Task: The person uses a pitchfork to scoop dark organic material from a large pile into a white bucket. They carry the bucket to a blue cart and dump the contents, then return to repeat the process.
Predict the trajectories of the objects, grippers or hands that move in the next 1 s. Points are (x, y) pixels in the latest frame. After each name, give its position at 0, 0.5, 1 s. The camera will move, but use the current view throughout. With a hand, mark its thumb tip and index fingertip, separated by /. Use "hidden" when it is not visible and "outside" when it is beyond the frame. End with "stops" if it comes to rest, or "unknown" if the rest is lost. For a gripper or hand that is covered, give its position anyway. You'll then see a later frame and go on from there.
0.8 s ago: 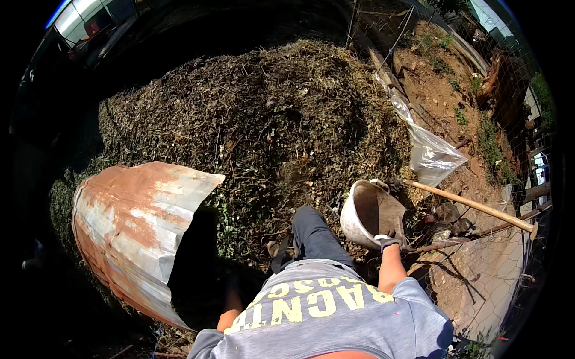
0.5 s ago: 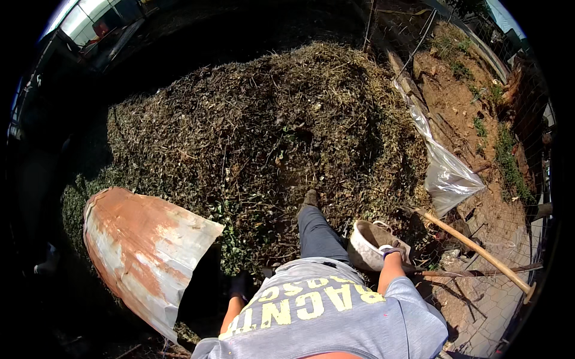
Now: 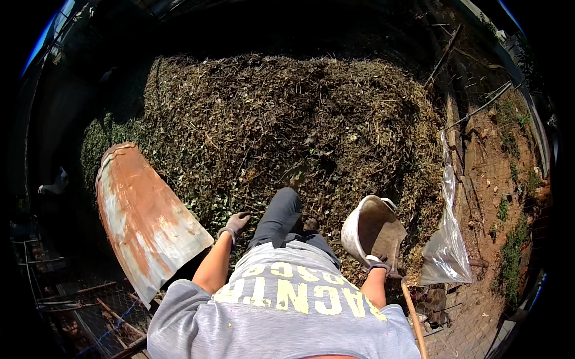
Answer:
broken white bucket: (374, 233) (386, 197) (402, 148)
left hand: (249, 216)/(249, 214) (272, 128)/(271, 131) (300, 68)/(296, 72)
right hand: (369, 259)/(377, 259) (397, 214)/(405, 217) (412, 162)/(418, 168)

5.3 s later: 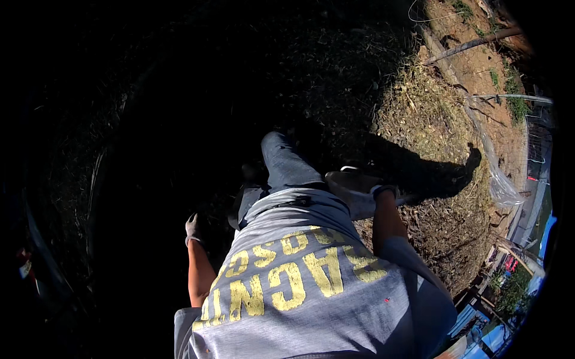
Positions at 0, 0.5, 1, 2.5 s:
broken white bucket: (354, 190) (326, 204) (323, 216) (260, 174)
pitchfork with dark wooden handle: hidden (158, 104) (158, 104) (202, 95)
left hand: (200, 213)/(203, 214) (185, 201)/(187, 199) (170, 158)/(172, 153) (151, 143)/(154, 128)
right hand: (394, 183)/(389, 179) (347, 228)/(344, 223) (339, 251)/(337, 245) (255, 182)/(267, 184)

